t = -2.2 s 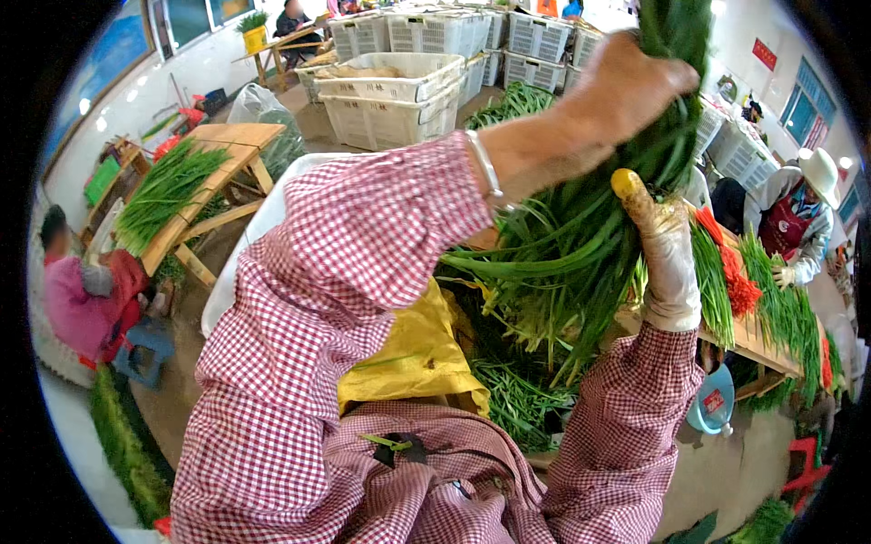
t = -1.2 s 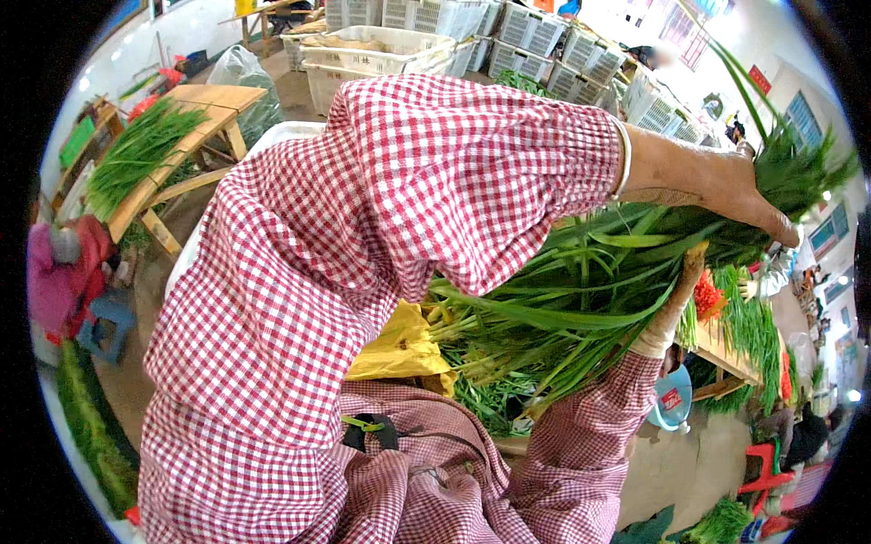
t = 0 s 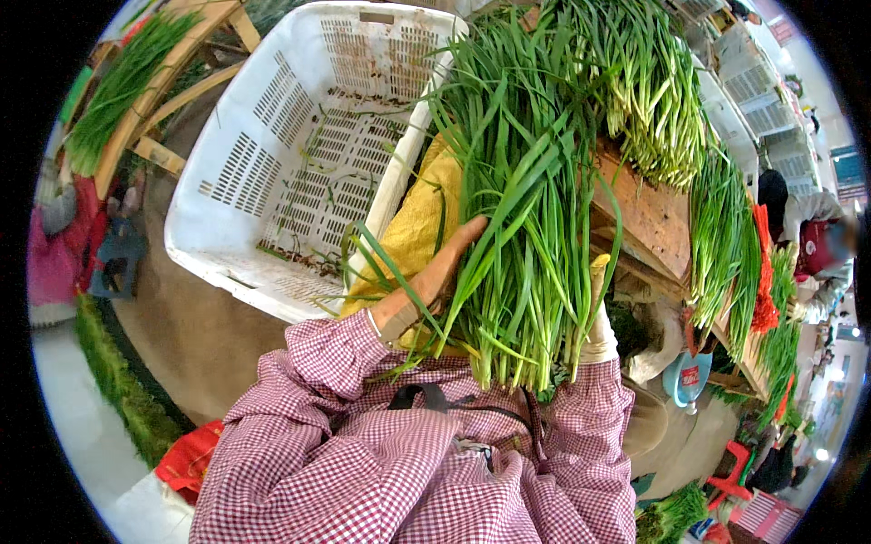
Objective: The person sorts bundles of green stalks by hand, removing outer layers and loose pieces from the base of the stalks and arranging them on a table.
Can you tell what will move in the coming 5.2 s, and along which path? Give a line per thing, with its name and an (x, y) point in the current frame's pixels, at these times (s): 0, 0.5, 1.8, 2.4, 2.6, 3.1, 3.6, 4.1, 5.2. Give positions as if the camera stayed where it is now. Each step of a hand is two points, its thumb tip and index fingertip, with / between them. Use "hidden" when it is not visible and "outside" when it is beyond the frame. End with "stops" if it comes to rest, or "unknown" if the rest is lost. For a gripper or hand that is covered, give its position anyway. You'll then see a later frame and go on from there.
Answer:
bunch of long green stalks: (524, 211) (505, 214) (505, 207) (732, 100) (759, 15) outside outside (712, 79) (649, 91)
left hand: (478, 222)/(503, 225) (473, 266)/(451, 219) (459, 217)/(480, 228) (701, 205)/(665, 49) (744, 68)/outside (576, 34)/outside outside unknown
right hand: (597, 263)/(565, 247) (550, 269)/(533, 250) (535, 223)/(497, 217) (762, 158)/(721, 99) unknown

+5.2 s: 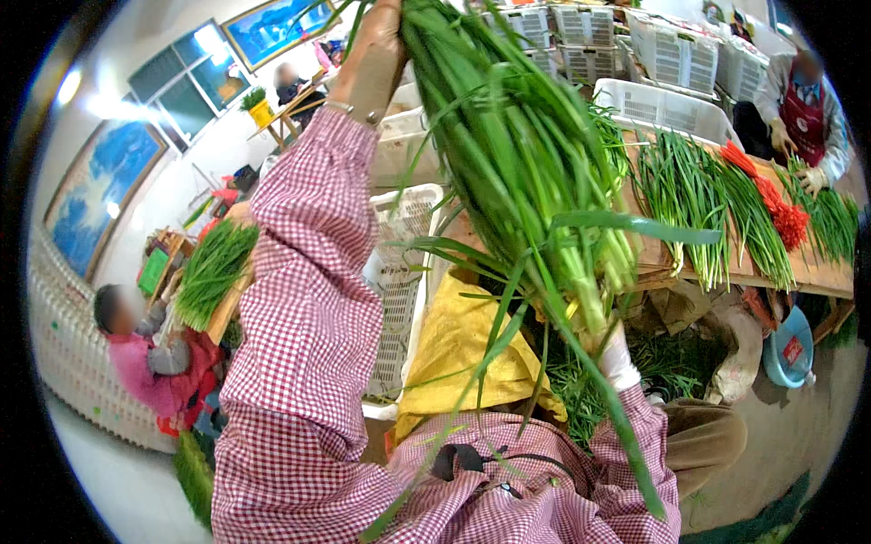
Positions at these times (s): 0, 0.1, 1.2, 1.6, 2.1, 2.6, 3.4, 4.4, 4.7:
bunch of long green stalks: (517, 156) (523, 129) (475, 163) (483, 170) (486, 188) (509, 177) (525, 110) (444, 127) (464, 150)
left hand: outside outside outside/(372, 1) (353, 36)/(374, 32) (366, 38)/(396, 29) (416, 1)/(452, 4) outside (314, 10)/(330, 8) (344, 3)/(359, 1)
right hand: (591, 322)/(582, 319) (597, 354)/(588, 361) (585, 356)/(583, 355) (567, 274)/(550, 260) (598, 304)/(584, 283) (623, 286)/(605, 268) (573, 304)/(564, 277) (598, 384)/(604, 375) (591, 252)/(568, 247)

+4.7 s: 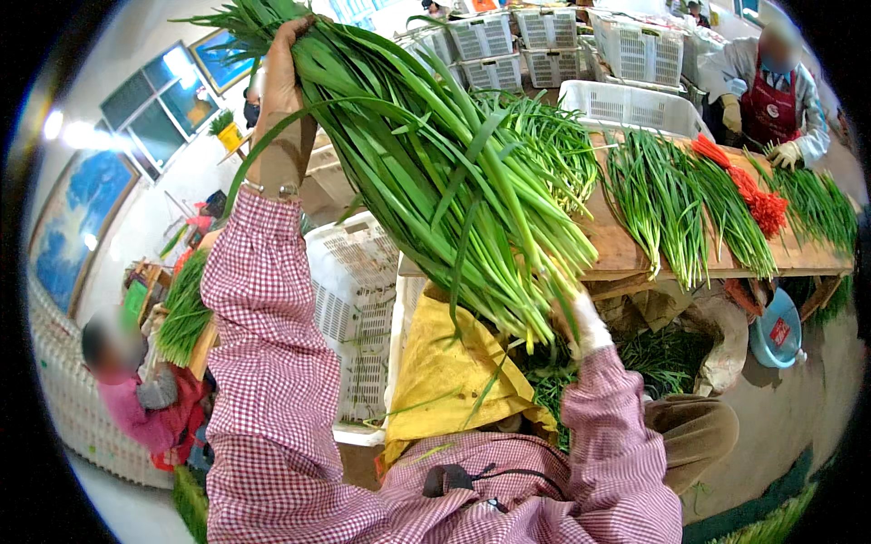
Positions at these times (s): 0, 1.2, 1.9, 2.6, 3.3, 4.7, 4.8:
bunch of long green stalks: (429, 170) (444, 166) (420, 142) (423, 120) (404, 146) (369, 188) (365, 188)
left hand: (299, 24)/(314, 20) (334, 15)/(336, 3) (276, 7)/(299, 6) outside (301, 11)/(310, 16) (227, 56)/(256, 46) (220, 58)/(246, 46)
right hand: (565, 262)/(541, 257) (548, 297)/(542, 256) (591, 345)/(581, 363) (484, 234)/(498, 213) (519, 359)/(517, 343) (553, 389)/(560, 379) (560, 370)/(576, 347)

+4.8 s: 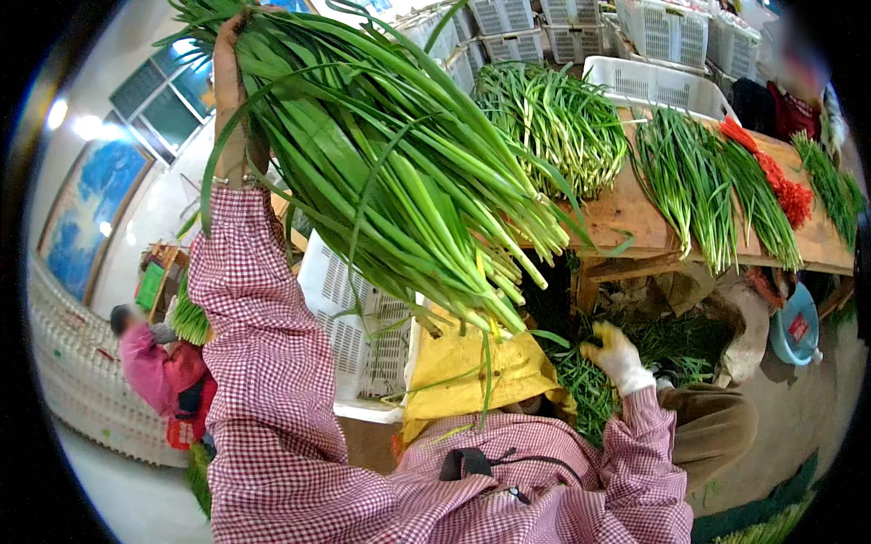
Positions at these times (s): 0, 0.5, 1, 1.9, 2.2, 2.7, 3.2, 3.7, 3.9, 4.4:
bunch of long green stalks: (388, 156) (396, 183) (387, 184) (400, 166) (386, 167) (423, 154) (427, 137) (465, 112) (481, 106) (513, 81)
left hand: (235, 29)/(262, 17) (252, 18)/(275, 8) (255, 19)/(271, 15) (267, 29)/(298, 23) (255, 28)/(284, 21) (295, 26)/(310, 27) (302, 2)/(321, 3) outside outside outside
right hand: (584, 351)/(600, 327) (574, 273)/(538, 258) (562, 259)/(546, 212) (589, 267)/(552, 259) (544, 331)/(548, 314) (563, 250)/(532, 242) (555, 245)/(539, 245) (596, 308)/(594, 294) (588, 238)/(561, 209) (565, 328)/(556, 333)

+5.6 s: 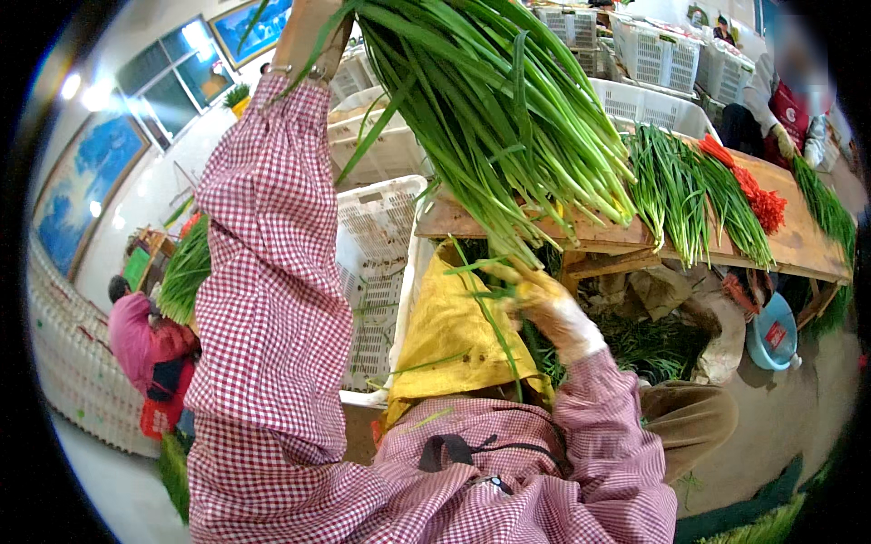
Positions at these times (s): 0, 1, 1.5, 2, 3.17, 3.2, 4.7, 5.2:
bunch of long green stalks: (476, 102) (454, 123) (452, 137) (417, 129) (400, 172) (398, 175) (389, 178) (379, 192)
left hand: outside outside outside outside (282, 45)/(297, 44) (281, 45)/(296, 43) (290, 31)/(312, 23) (286, 34)/(303, 35)
right hand: (520, 284)/(503, 252) (506, 266)/(503, 239) (516, 285)/(514, 258) (520, 312)/(521, 315) (522, 287)/(512, 282) (522, 287)/(512, 283) (501, 235)/(511, 213) (567, 245)/(539, 251)

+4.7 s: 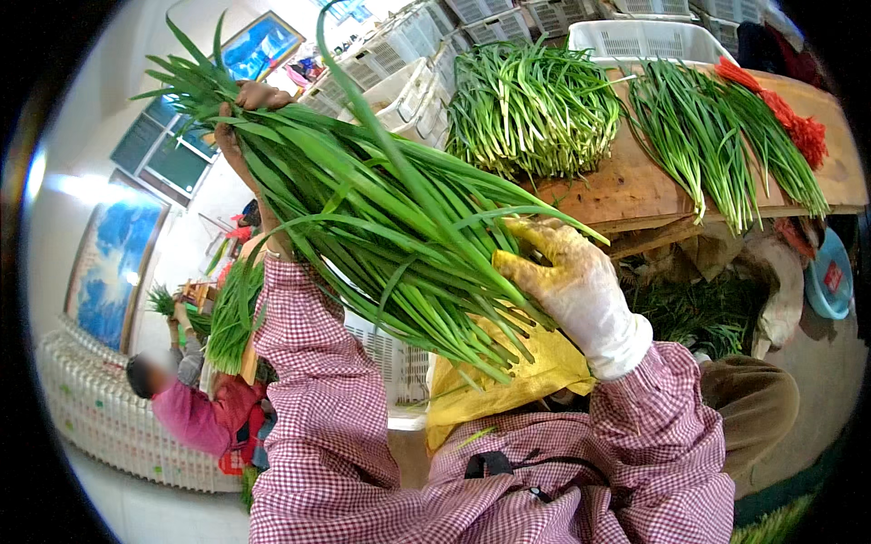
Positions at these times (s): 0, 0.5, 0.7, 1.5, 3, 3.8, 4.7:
bunch of long green stalks: (381, 218) (378, 231) (382, 228) (407, 216) (422, 144) (751, 21) (807, 97)
left hand: (219, 113)/(237, 94) (220, 115)/(236, 107) (211, 124)/(230, 119) (237, 118)/(260, 106) (237, 66)/(264, 59) unknown
right hand: (508, 263)/(518, 229) (585, 262)/(555, 271) (618, 318)/(615, 329) (566, 256)/(533, 245) (598, 266)/(555, 249) (599, 369)/(608, 370) (632, 371)/(636, 359)

